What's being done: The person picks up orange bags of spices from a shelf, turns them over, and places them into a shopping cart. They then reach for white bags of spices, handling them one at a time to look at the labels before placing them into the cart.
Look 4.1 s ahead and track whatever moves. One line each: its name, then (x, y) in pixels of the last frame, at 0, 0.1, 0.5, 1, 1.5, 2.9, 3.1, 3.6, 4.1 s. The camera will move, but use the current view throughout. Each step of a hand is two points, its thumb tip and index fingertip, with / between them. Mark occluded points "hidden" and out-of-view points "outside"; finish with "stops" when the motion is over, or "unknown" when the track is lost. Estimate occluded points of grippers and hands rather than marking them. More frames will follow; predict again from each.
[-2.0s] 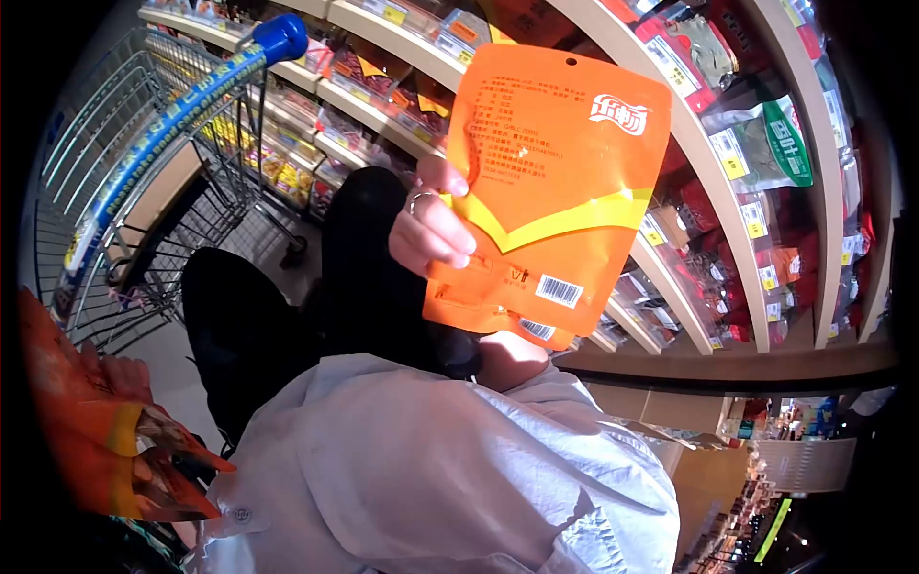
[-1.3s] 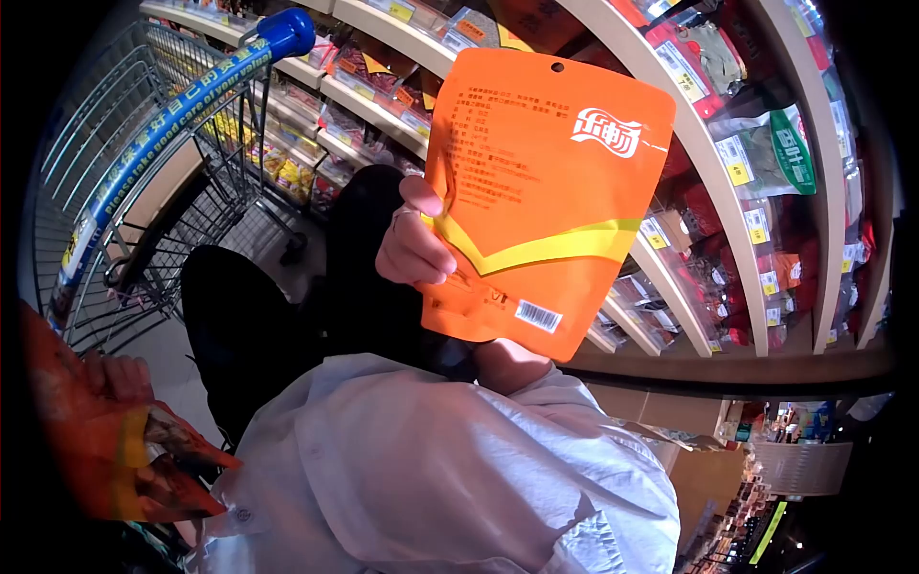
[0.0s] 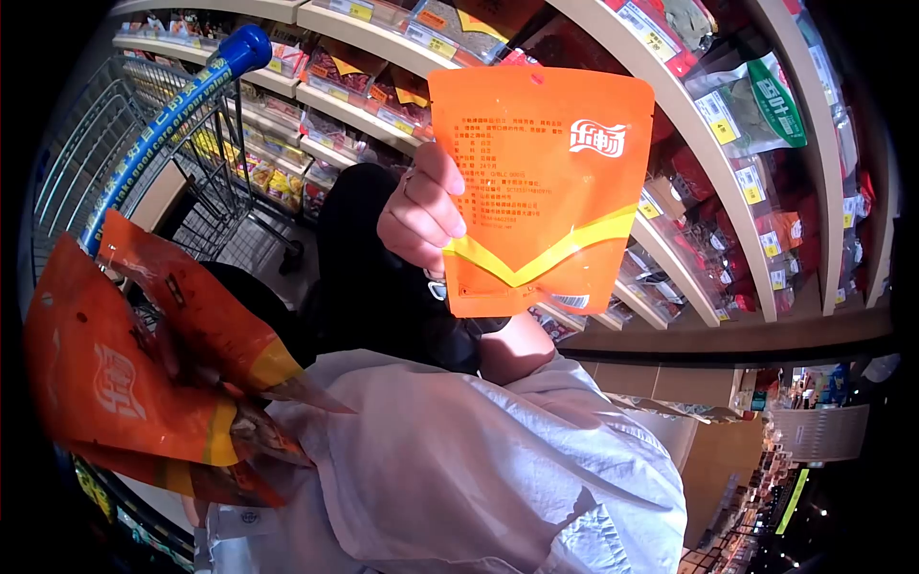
orange spice bags: (144, 380) (140, 378) (172, 347) (228, 337) (264, 241) (237, 236) (236, 236) (247, 238) (235, 221)
orange spice bag: (538, 189) (533, 187) (247, 255) (274, 288) (327, 186) hidden hidden hidden hidden
left hand: (436, 257)/(435, 245) (389, 258)/(394, 245) (175, 309)/(184, 298) (219, 334)/(220, 294) (201, 276)/(245, 239) (195, 256)/(195, 238) (195, 256)/(198, 236) (190, 265)/(209, 237) (190, 253)/(197, 224)
right hand: (482, 166)/(477, 193) (467, 156)/(460, 183) (277, 194)/(284, 195) (301, 297)/(310, 197) (317, 261)/(304, 218) outside outside outside outside

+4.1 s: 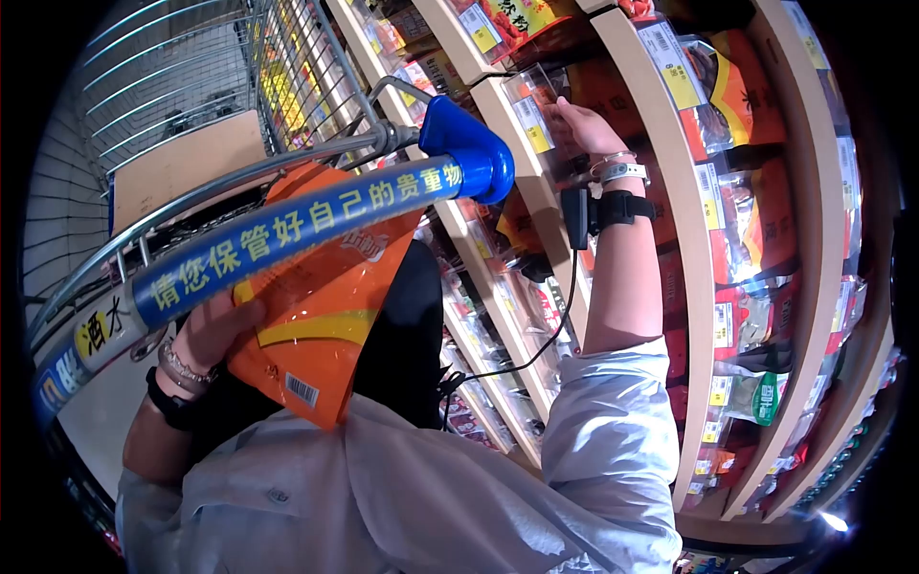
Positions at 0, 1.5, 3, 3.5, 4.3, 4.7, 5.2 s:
orange spice bags: (323, 298) (387, 387) (584, 109) (588, 97) (586, 87) stops
left hand: (258, 305)/(271, 260) (341, 438)/(354, 364) (314, 340)/(320, 323) (305, 338)/(313, 321) stops
right hand: (557, 94)/(544, 111) (402, 394)/(408, 352) (576, 117)/(574, 124) (600, 122)/(608, 136) (579, 96)/(576, 100) (560, 80)/(546, 100) (561, 100)/(560, 104)

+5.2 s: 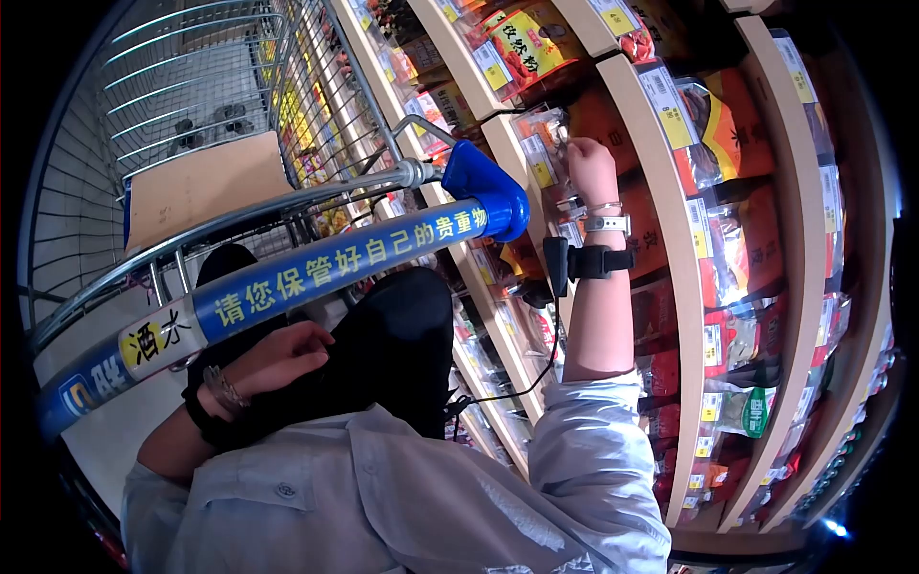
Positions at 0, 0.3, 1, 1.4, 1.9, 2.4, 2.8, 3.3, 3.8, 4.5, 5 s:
orange spice bags: (592, 126) (580, 147) stops
left hand: (323, 355)/(328, 341) (321, 357)/(327, 342) (263, 349)/(256, 348) (225, 435)/(236, 416) (182, 340)/(164, 266) (166, 306)/(151, 235) (174, 306)/(161, 233) (163, 291)/(148, 220) (157, 287)/(141, 218) (157, 287)/(142, 217) (162, 293)/(143, 219)
right hand: (565, 139)/(563, 141) (580, 146)/(585, 145) (531, 310)/(538, 291) (502, 388)/(507, 363) (551, 412)/(558, 406) (569, 423)/(571, 416) (573, 422)/(574, 418) (566, 433)/(573, 430) (566, 423)/(566, 415) (574, 428)/(575, 421) (570, 428)/(573, 418)

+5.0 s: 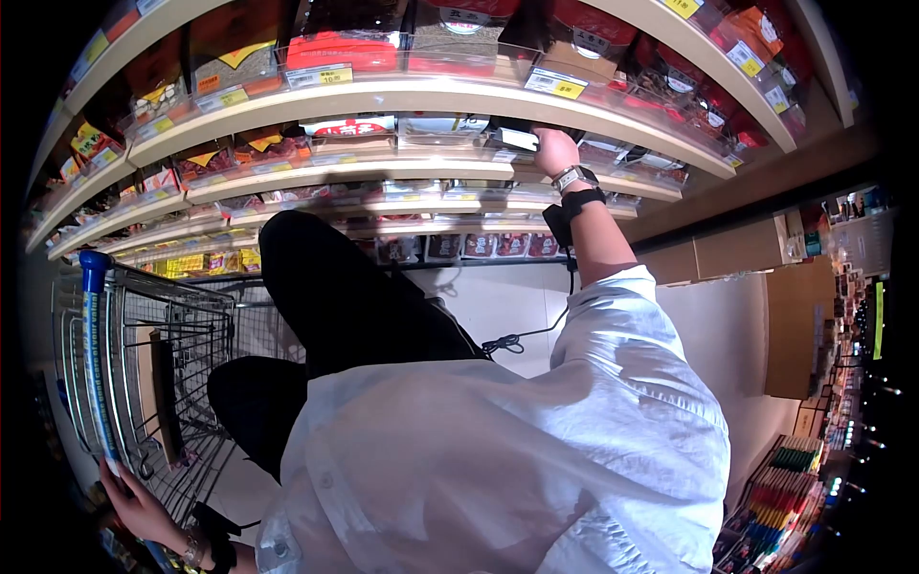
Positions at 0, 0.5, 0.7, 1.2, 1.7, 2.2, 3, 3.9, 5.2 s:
stack of white spice bags: (517, 138) (530, 131) (522, 133) (512, 137) (506, 132) (516, 137) (526, 207) (303, 361) (274, 333)
left hand: (115, 463)/(99, 454) (115, 463)/(100, 453) (115, 464)/(100, 454) (115, 465)/(101, 455) (126, 485)/(111, 478) (130, 486)/(116, 479) (214, 427)/(205, 403) (303, 354)/(300, 334) (288, 351)/(290, 329)
right hand: (540, 146)/(532, 134) (550, 140)/(547, 124) (547, 139)/(541, 126) (520, 104)/(530, 93) (513, 93)/(523, 88) (535, 110)/(541, 105) (571, 230)/(569, 210) (349, 325)/(351, 282) (301, 349)/(306, 344)

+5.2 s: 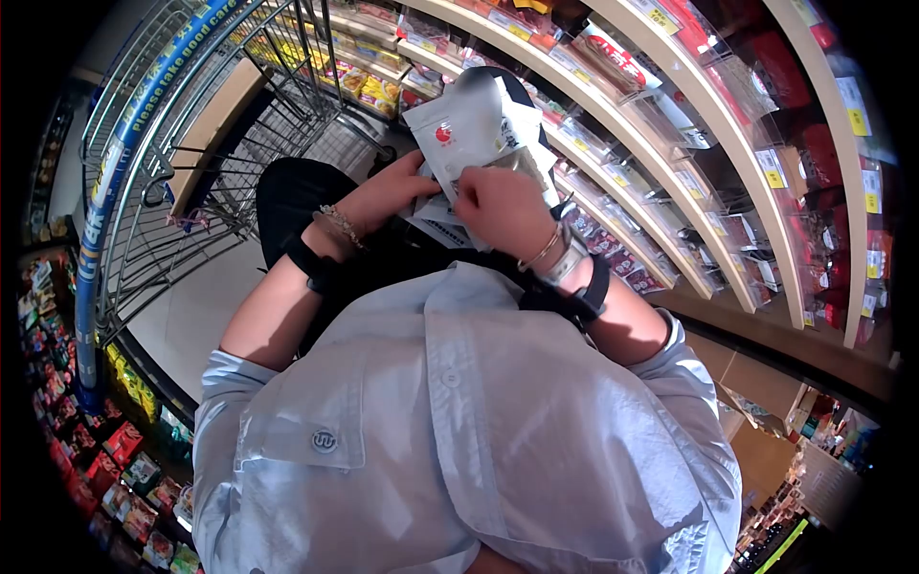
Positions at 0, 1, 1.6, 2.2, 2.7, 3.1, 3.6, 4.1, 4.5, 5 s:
stack of white spice bags: (478, 151) (519, 124) (500, 146) (553, 204) (633, 142) (639, 148) (646, 183) (660, 181) stops
left hand: (443, 180)/(449, 163) (471, 145)/(466, 104) (485, 169)/(479, 141) (494, 197)/(512, 168) (382, 188)/(400, 127) (120, 47)/outside (582, 70)/(611, 1) (596, 159)/(606, 72) (588, 204)/(617, 196) (581, 225)/(600, 224)
right hand: (468, 187)/(474, 187) (551, 150)/(577, 104) (526, 165)/(553, 121) (583, 177)/(575, 138) (603, 90)/(564, 116) (613, 104)/(568, 131) (609, 137)/(557, 171) (615, 149)/(567, 187) (608, 153)/(561, 187) (608, 153)/(557, 179)

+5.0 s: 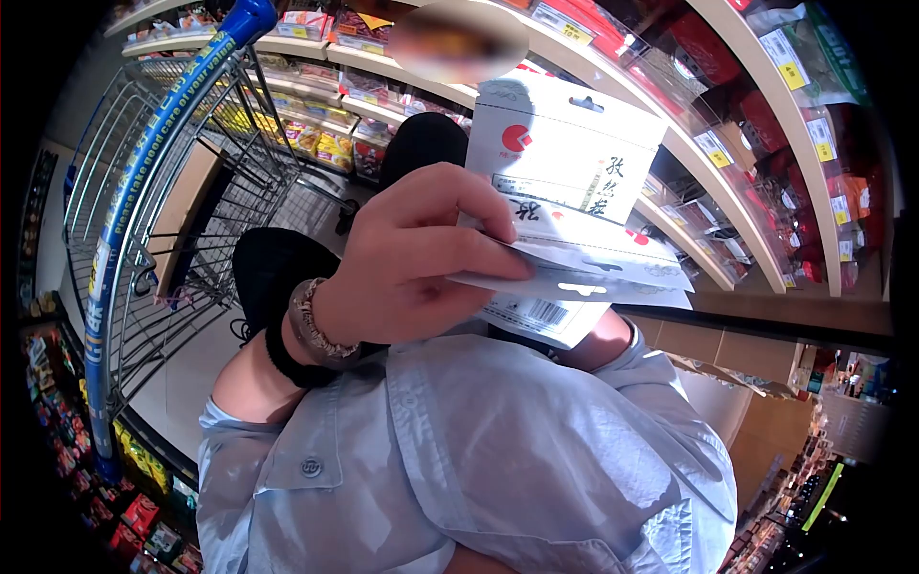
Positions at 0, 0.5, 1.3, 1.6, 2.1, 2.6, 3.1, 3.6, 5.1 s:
stack of white spice bags: (567, 208) (479, 172) (470, 170) (482, 179) (608, 212) (662, 180) (653, 179) (657, 171) (661, 175)
left hand: (488, 269)/(501, 267) (439, 137)/(434, 102) (463, 233)/(455, 186) (467, 234)/(457, 188) (494, 252)/(501, 227) (487, 244)/(497, 231) (489, 230)/(495, 224) (488, 226)/(495, 222) (442, 240)/(449, 225)
right hand: (518, 191)/(471, 228) (506, 143)/(473, 140) (511, 178)/(511, 161) (505, 218)/(516, 174) (633, 228)/(614, 217) (685, 172)/(688, 162) (679, 167)/(683, 159) (697, 168)/(696, 162) (720, 253)/(741, 266)

